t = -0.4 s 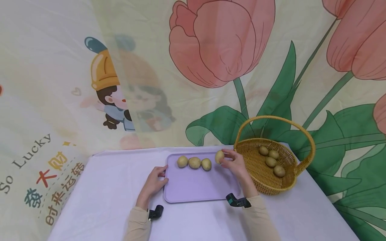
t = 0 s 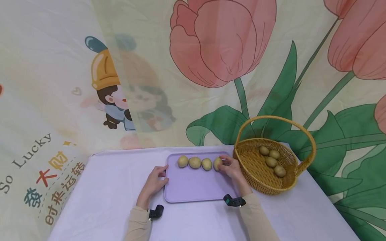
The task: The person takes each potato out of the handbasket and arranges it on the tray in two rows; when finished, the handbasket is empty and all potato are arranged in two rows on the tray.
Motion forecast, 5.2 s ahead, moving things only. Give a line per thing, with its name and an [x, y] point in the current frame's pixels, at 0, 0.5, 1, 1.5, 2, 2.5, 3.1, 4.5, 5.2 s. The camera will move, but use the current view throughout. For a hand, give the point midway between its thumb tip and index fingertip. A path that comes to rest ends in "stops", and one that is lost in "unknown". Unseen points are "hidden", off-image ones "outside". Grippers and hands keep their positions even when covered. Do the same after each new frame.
yellow-brown potato: [280, 171] [280, 171] [280, 171] [280, 171] [280, 171] [280, 171] [278, 171] [248, 166] [248, 166]
right hand: [218, 162] [216, 162] [218, 159] [224, 151] [256, 147] [275, 154] [279, 157] [251, 162] [246, 164]

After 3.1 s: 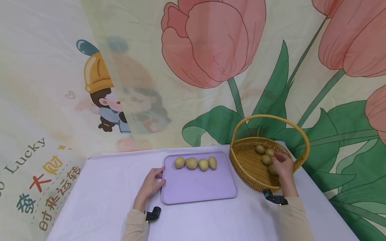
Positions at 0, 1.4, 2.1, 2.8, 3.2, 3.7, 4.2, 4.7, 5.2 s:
yellow-brown potato: [273, 169] [244, 165] [244, 165] [245, 158] [240, 157] [222, 163] [193, 178] [183, 183] [180, 184]
right hand: [274, 155] [247, 161] [242, 164] [246, 156] [242, 156] [222, 163] [193, 178] [182, 183] [178, 184]

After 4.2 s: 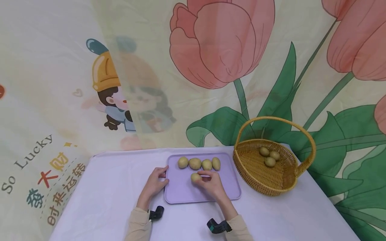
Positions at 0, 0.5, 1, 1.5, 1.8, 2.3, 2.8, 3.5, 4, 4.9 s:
yellow-brown potato: [196, 178] [186, 182] [183, 183] stops
right hand: [197, 178] [186, 183] [181, 184] [181, 184] [184, 180] [205, 164] [249, 150] [270, 155] [271, 158] [269, 162]

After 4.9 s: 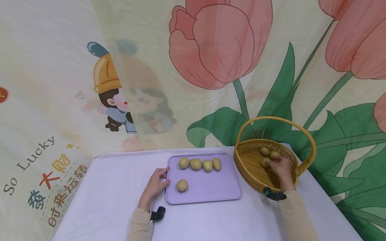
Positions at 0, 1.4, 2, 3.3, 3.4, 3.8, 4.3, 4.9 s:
yellow-brown potato: [266, 163] [255, 159] [239, 163] [200, 180] [198, 181] [196, 182] stops
right hand: [270, 161] [257, 157] [240, 162] [199, 180] stops

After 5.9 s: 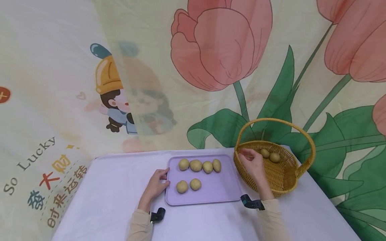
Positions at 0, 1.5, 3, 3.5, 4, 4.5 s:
yellow-brown potato: [265, 153] [263, 154] [256, 157] [257, 152] [256, 150] [251, 154]
right hand: [240, 153] [265, 151] [260, 158] [261, 153] [259, 152] [255, 155]

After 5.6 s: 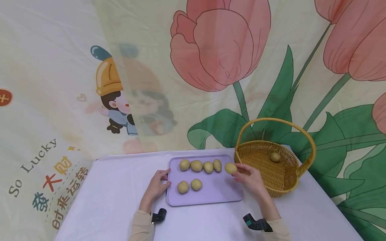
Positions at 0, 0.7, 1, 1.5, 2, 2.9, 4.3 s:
yellow-brown potato: [231, 169] [213, 180] [211, 181] [209, 183] stops
right hand: [234, 170] [216, 181] [213, 182] [212, 185] [215, 183] [247, 156] [275, 155]

